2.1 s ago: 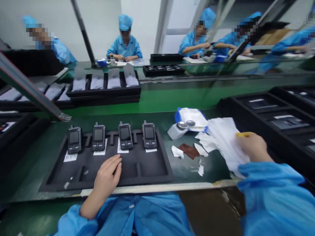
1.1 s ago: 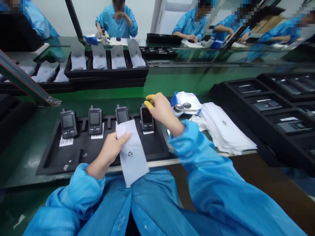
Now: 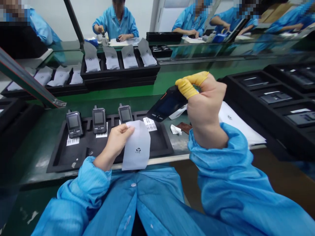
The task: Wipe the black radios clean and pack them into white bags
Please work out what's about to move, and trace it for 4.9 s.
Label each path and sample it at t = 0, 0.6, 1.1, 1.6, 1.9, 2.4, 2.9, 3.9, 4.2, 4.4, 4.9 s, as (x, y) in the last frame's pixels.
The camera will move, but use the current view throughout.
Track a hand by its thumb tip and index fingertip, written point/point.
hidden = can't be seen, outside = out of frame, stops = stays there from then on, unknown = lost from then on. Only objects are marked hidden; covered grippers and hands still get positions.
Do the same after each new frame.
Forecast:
black radio: (166, 105) (162, 109) (154, 109) (155, 114) (152, 115) (154, 119) hidden hidden hidden hidden hidden
white bag: (137, 146) (142, 147) (143, 147) (143, 147) (142, 145) (147, 141) (199, 113) (161, 126) (144, 128) stops
white bag: hidden hidden hidden hidden hidden hidden hidden (230, 111) (160, 126) (131, 140) (113, 136)
left hand: (137, 128)/(132, 131) (145, 127)/(138, 131) (145, 130)/(133, 123) (144, 127)/(135, 120) (144, 122)/(135, 113) (144, 117)/(137, 106) (188, 91)/(188, 68) (164, 104)/(156, 99) (163, 113)/(163, 116) (130, 123)/(130, 127) (106, 122)/(106, 124)
right hand: (180, 81)/(175, 87) (170, 86)/(168, 91) (172, 82)/(164, 87) (160, 88)/(154, 97) (156, 88)/(152, 95) (153, 95)/(153, 102) (221, 90)/(202, 88) (240, 95)/(236, 96) (156, 123)/(153, 123) (125, 137)/(126, 134) (119, 104)/(122, 107)

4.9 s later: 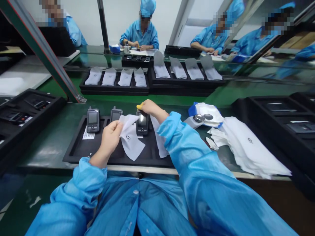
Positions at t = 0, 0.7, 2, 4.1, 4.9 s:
black radio: (143, 122) (174, 94) hidden hidden hidden
white bag: (130, 137) (138, 132) (140, 137) hidden (141, 133)
white bag: hidden hidden hidden (249, 139) (188, 130)
left hand: (126, 123)/(125, 125) (141, 121)/(136, 119) (138, 116)/(134, 108) unknown
right hand: (137, 107)/(138, 111) (220, 49)/(193, 64) unknown

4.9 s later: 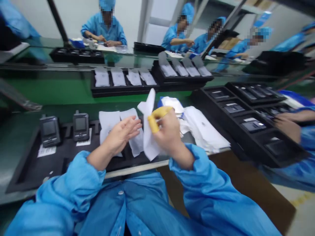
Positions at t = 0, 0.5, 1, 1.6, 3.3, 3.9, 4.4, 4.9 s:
black radio: (81, 127) (81, 127) (87, 115) (95, 98) hidden hidden hidden hidden
white bag: (150, 126) (92, 152) (92, 155) (93, 150) (95, 149) (81, 133) (83, 140) (84, 146)
left hand: (134, 118)/(136, 118) (69, 138)/(82, 137) (72, 134)/(76, 136) (74, 132)/(76, 138) (79, 130)/(88, 128) (49, 106)/(74, 109) unknown
right hand: (154, 116)/(152, 117) (72, 149)/(71, 137) unknown

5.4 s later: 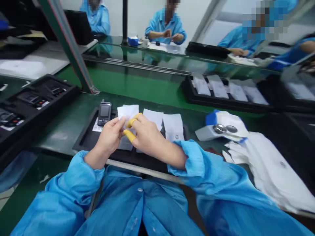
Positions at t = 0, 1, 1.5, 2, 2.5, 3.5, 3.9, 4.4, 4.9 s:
black radio: (104, 113) (121, 85) (137, 72) (128, 97) (131, 108) (147, 107) (158, 110) (164, 114) (153, 124)
white bag: (126, 128) (92, 131) (108, 130) (109, 135) (109, 140) (124, 147) (130, 148) (130, 150) (134, 153)
left hand: (130, 117)/(129, 120) (85, 115)/(92, 118) (113, 129)/(108, 124) (117, 139)/(111, 128) (117, 139)/(112, 129) (134, 140)/(126, 124) (133, 129)/(132, 127) (140, 136)/(137, 128) (139, 133)/(141, 123)
right hand: (127, 130)/(127, 127) (124, 49)/(125, 64) unknown

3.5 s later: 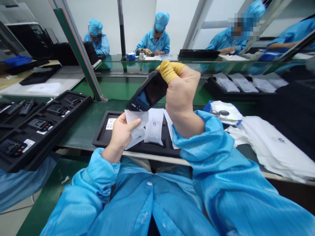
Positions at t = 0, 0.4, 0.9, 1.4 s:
black radio: (149, 92) (156, 95) (160, 97) (155, 104)
white bag: (136, 127) (140, 130) (141, 129) (144, 130)
left hand: (143, 119)/(136, 113) (142, 113)/(140, 116) (146, 116)/(144, 115) (146, 112)/(146, 110)
right hand: (163, 62)/(154, 70) (170, 65)/(163, 72) (167, 64)/(162, 77) (155, 77)/(152, 90)

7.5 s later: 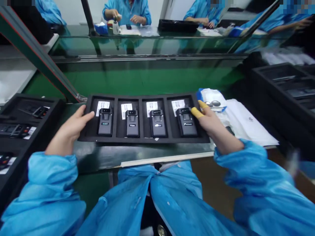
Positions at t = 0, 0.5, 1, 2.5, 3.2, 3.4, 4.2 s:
black foam tray: (143, 119) (138, 124) (140, 121) stops
black radio: (187, 122) (171, 125) (171, 125) (171, 124) (170, 125) (170, 124) (177, 127)
black radio: (157, 123) (153, 128) (151, 127) (152, 127) (153, 125) (153, 125) (155, 131)
right hand: (192, 107)/(196, 100) (179, 112)/(180, 111) (181, 132)/(179, 125) (171, 133)/(173, 122) (167, 138)/(171, 121) (168, 137)/(171, 121) (177, 133)/(177, 127)

